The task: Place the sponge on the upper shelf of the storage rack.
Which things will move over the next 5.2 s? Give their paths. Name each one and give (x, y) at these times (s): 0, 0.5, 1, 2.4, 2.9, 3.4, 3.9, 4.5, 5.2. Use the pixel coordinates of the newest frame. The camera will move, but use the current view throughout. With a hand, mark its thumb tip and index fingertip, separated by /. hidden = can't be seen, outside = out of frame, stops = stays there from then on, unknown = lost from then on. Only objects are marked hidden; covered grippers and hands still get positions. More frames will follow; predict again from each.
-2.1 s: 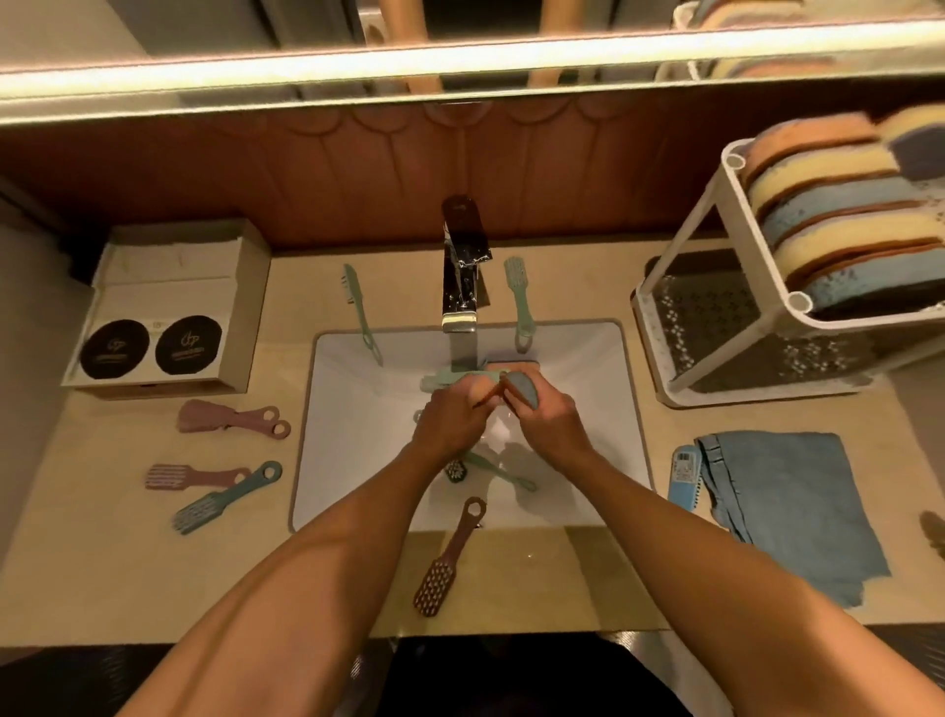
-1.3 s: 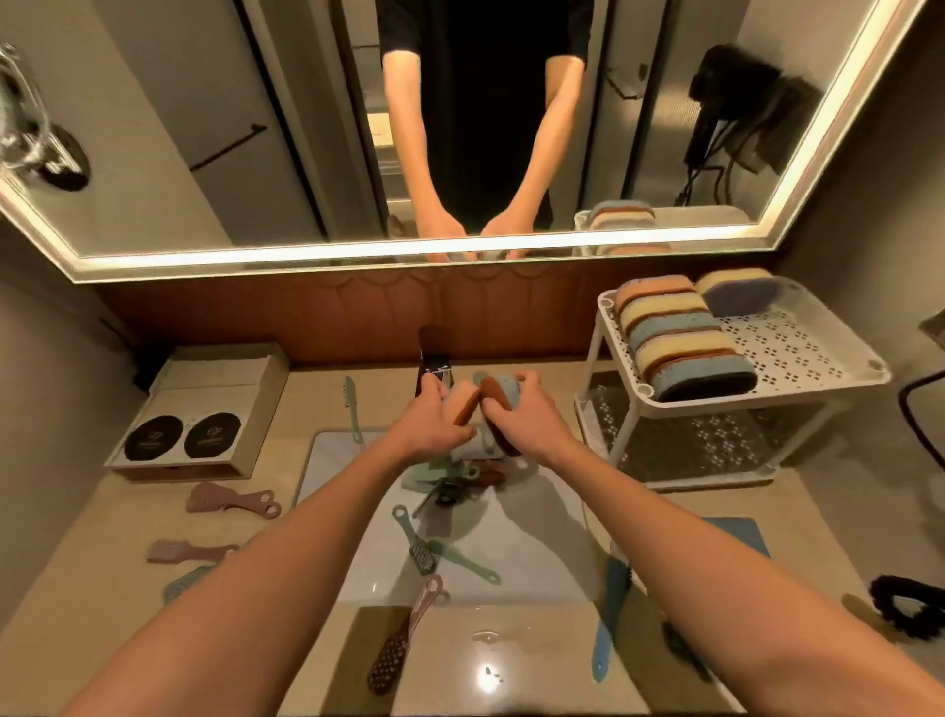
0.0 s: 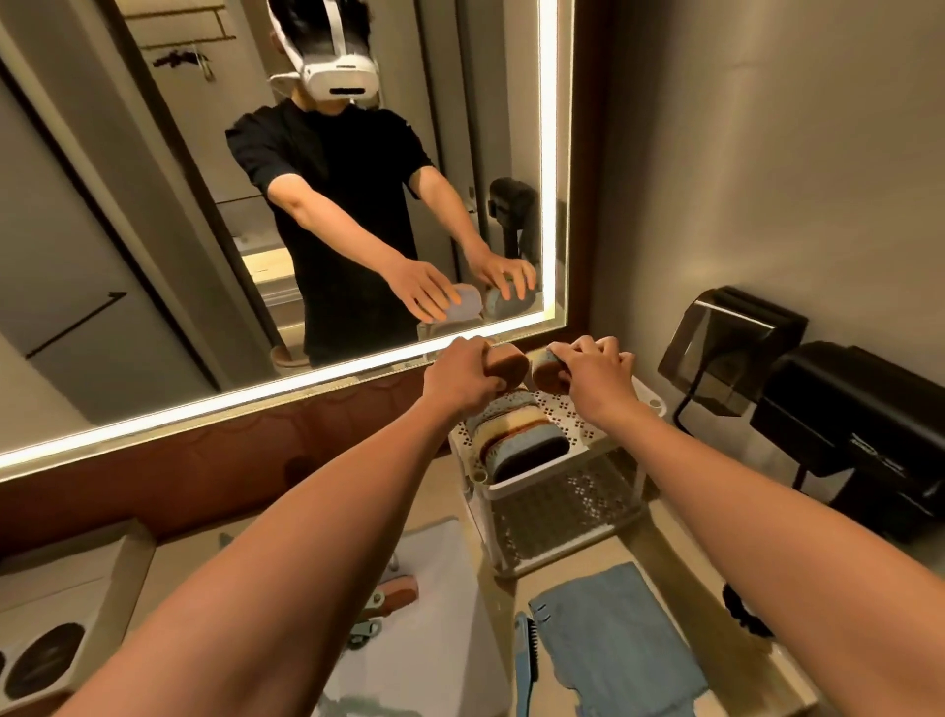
orange oval sponge: (505, 365) (501, 366) (507, 372) (564, 387) (565, 386) (564, 385) (578, 385) stops
left hand: (504, 381)/(491, 360) (498, 375)/(489, 353) (506, 382)/(496, 359) (567, 403)/(544, 355) (566, 405)/(548, 358) (559, 387)/(538, 353) (480, 404)/(468, 367) (376, 506)/(381, 492) (347, 603)/(355, 589)
right hand: (575, 372)/(553, 339) (568, 374)/(535, 349) (559, 381)/(541, 347) (574, 399)/(572, 352) (582, 395)/(574, 351) (577, 398)/(572, 350) (491, 391)/(481, 352) (382, 492)/(373, 454) (379, 577)/(375, 557)

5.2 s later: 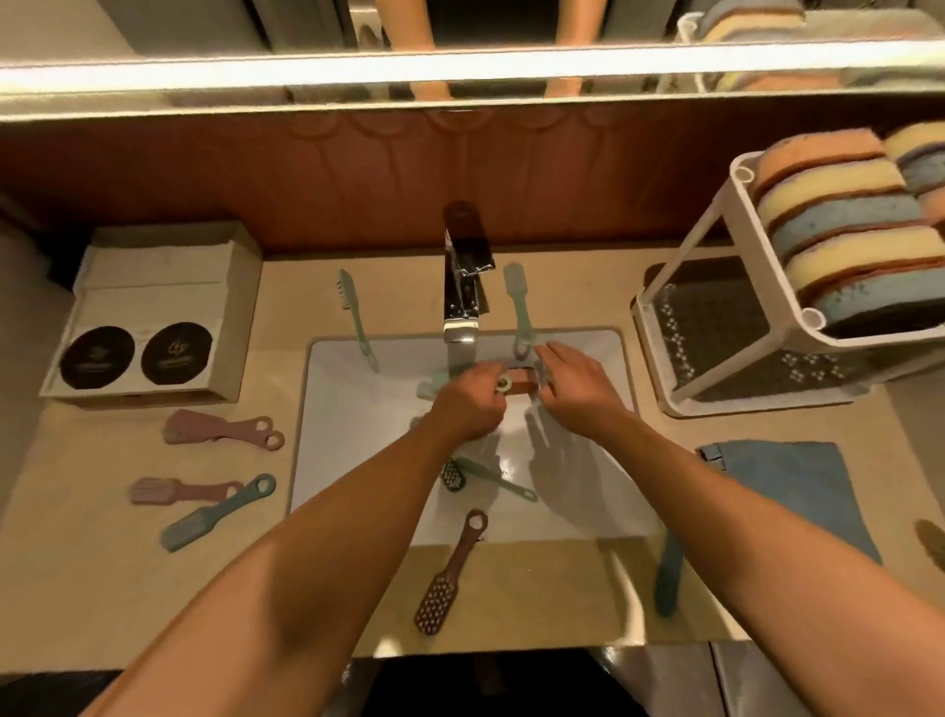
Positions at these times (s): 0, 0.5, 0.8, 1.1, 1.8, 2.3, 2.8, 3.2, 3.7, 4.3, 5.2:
orange sponge with dark scouring pad: (518, 381) (509, 385) (504, 392) (500, 407) (511, 423) (534, 401) (548, 312) (686, 189) outside outside outside
left hand: (500, 392)/(503, 377) (490, 399)/(495, 378) (489, 400)/(494, 380) (485, 429)/(482, 407) (500, 399)/(485, 387) (513, 390)/(511, 386) (540, 301)/(535, 294) (706, 177)/(682, 150) outside outside outside
right hand: (541, 376)/(534, 351) (516, 401)/(511, 381) (516, 397)/(511, 374) (521, 427)/(518, 404) (502, 441)/(527, 387) (552, 402)/(554, 399) (585, 308)/(590, 310) (795, 179)/(783, 150) outside outside outside

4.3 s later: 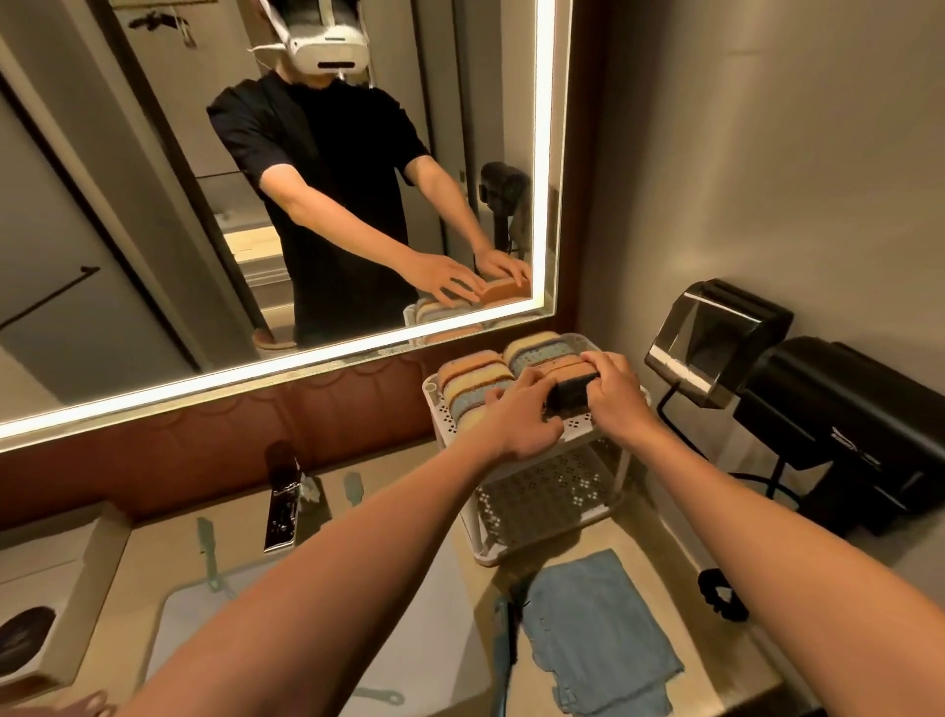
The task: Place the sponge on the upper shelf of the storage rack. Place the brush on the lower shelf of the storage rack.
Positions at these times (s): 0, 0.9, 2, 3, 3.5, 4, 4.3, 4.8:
orange sponge with dark scouring pad: (570, 389) (551, 396) (572, 392) stops
teal brush with ring handle: (299, 690) (299, 690) (299, 690) (299, 690) (298, 689) outside outside (346, 610)
light green brush with ring handle: (375, 695) (375, 695) (375, 695) (375, 695) (346, 687) (348, 686) (340, 683) (375, 595)
left hand: (562, 418)/(557, 373) (504, 410)/(498, 376) (308, 576)/(319, 534) outside/(309, 712) outside outside/(302, 710) outside/(305, 692) (339, 623)/(337, 601)
right hand: (595, 378)/(583, 356) (532, 389)/(533, 350) (342, 573)/(339, 534) outside/(330, 701) outside/(357, 706) (351, 708)/(353, 674) (311, 714)/(338, 672) (367, 612)/(375, 588)

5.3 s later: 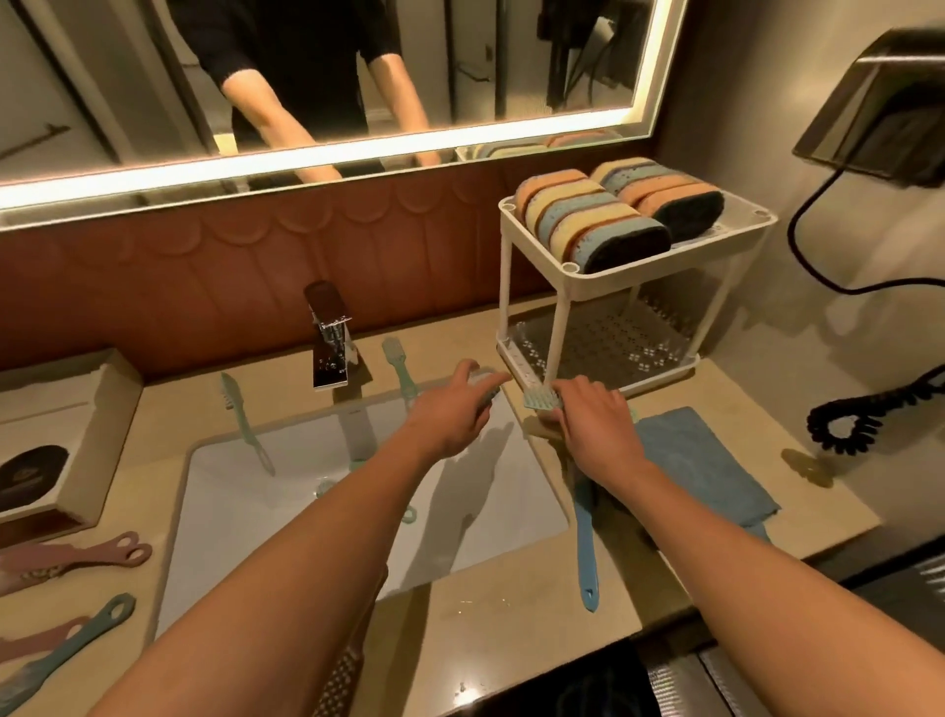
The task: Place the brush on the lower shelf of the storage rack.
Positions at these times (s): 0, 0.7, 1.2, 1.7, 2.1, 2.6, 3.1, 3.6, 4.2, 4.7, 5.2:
teal brush with ring handle: (478, 377) (521, 378) (520, 364) (526, 368) (532, 356) (537, 333) (568, 344) (562, 340) (561, 340) (557, 333) (557, 333)
light green brush with ring handle: (552, 399) (606, 394) (604, 380) (605, 377) (602, 378) (565, 376) (563, 363) (559, 357) (564, 354) stops
left hand: (490, 401)/(508, 370) (517, 340)/(512, 337) (505, 332)/(488, 335) (500, 336)/(479, 335) (538, 358)/(518, 348) (537, 353)/(534, 335) (551, 368)/(552, 372) (554, 370)/(546, 365) (550, 387)/(545, 357) (554, 382)/(543, 356) (556, 379)/(545, 355)
right hand: (552, 409)/(551, 386) (614, 405)/(595, 377) (589, 398)/(578, 380) (603, 383)/(593, 383) (589, 385)/(588, 384) (561, 369)/(562, 366) (552, 379)/(557, 359) (549, 385)/(548, 356) stops

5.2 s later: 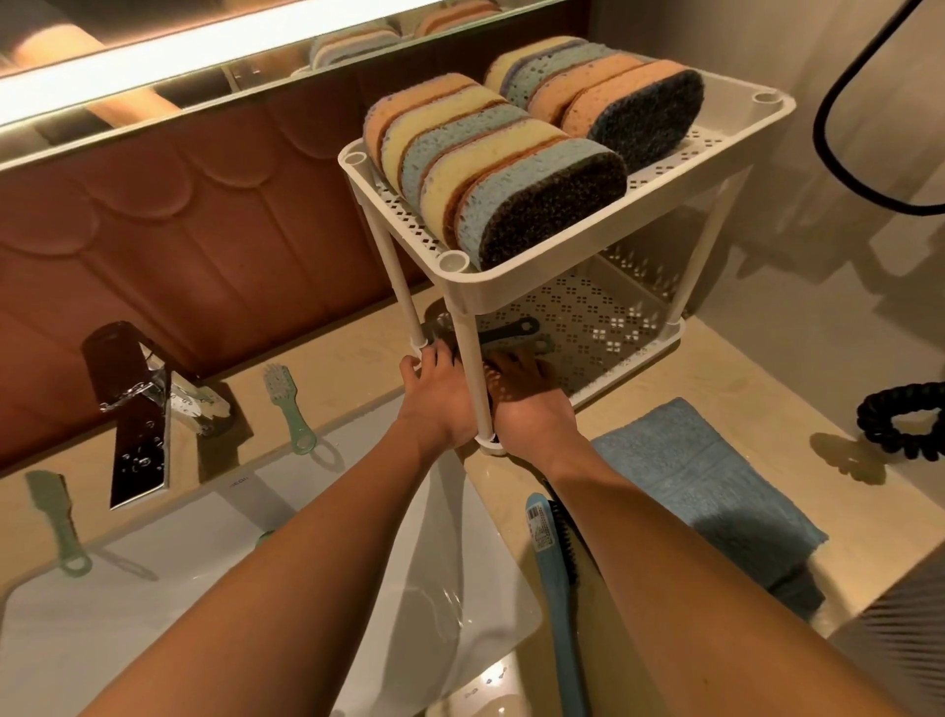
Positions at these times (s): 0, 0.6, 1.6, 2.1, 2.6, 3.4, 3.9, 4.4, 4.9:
light green brush with ring handle: (509, 346) (500, 339) (500, 340) (499, 336) (496, 332) (470, 344) stops
left hand: (495, 391)/(478, 356) (494, 390)/(474, 355) (495, 387)/(474, 360) (501, 393)/(474, 355) (500, 400)/(471, 345) (461, 406)/(446, 363) (443, 539)/(424, 473) (273, 666)/(269, 591) outside
right hand: (488, 403)/(482, 354) (484, 399)/(477, 350) (510, 411)/(516, 413) (474, 397)/(488, 390) (483, 417)/(488, 402) (505, 395)/(502, 389) (507, 518)/(495, 480) (324, 662)/(308, 611) outside

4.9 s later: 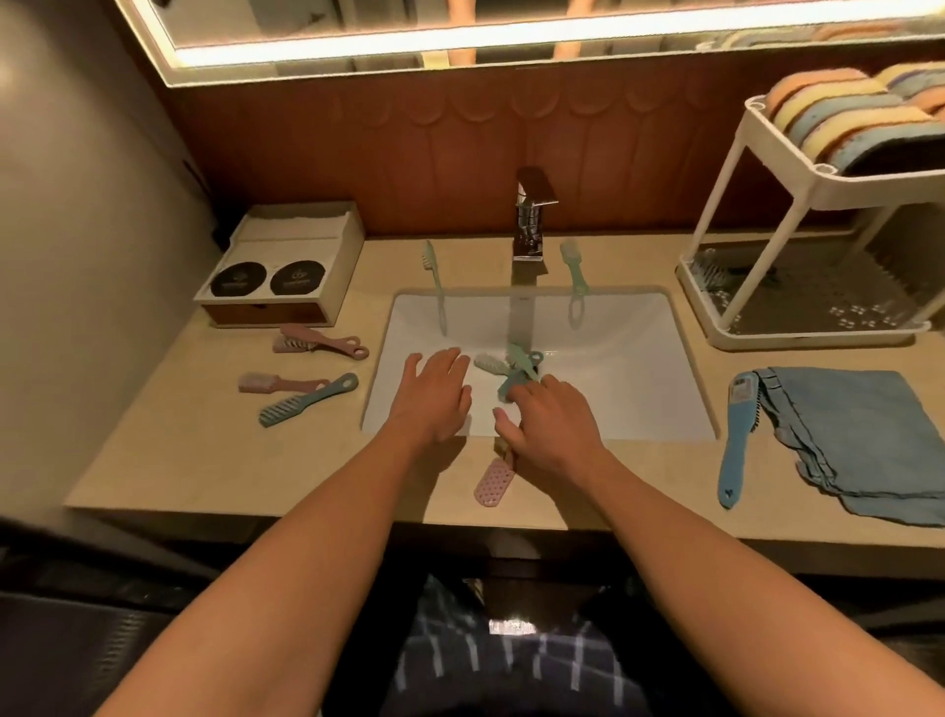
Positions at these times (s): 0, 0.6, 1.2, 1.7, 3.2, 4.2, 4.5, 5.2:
teal brush with ring handle: (307, 401) (307, 401) (314, 399) (361, 411) (433, 429) (601, 320) (672, 299) (734, 290)
pink brush with ring handle: (499, 473) (478, 470) (407, 445) (410, 451) (497, 423) (656, 364) (742, 360) (771, 317)
left hand: (468, 383)/(465, 352) (411, 406)/(409, 377) (282, 429)/(282, 402) (321, 428)/(332, 407) (440, 423)/(437, 410) (586, 312)/(585, 313) (660, 290)/(663, 291) (738, 287)/(732, 282)
right hand: (499, 407)/(512, 398) (457, 426)/(462, 423) (362, 474)/(368, 463) (405, 482)/(378, 469) (487, 436)/(471, 413) (672, 390)/(644, 351) (752, 381)/(731, 337) (785, 317)/(772, 299)

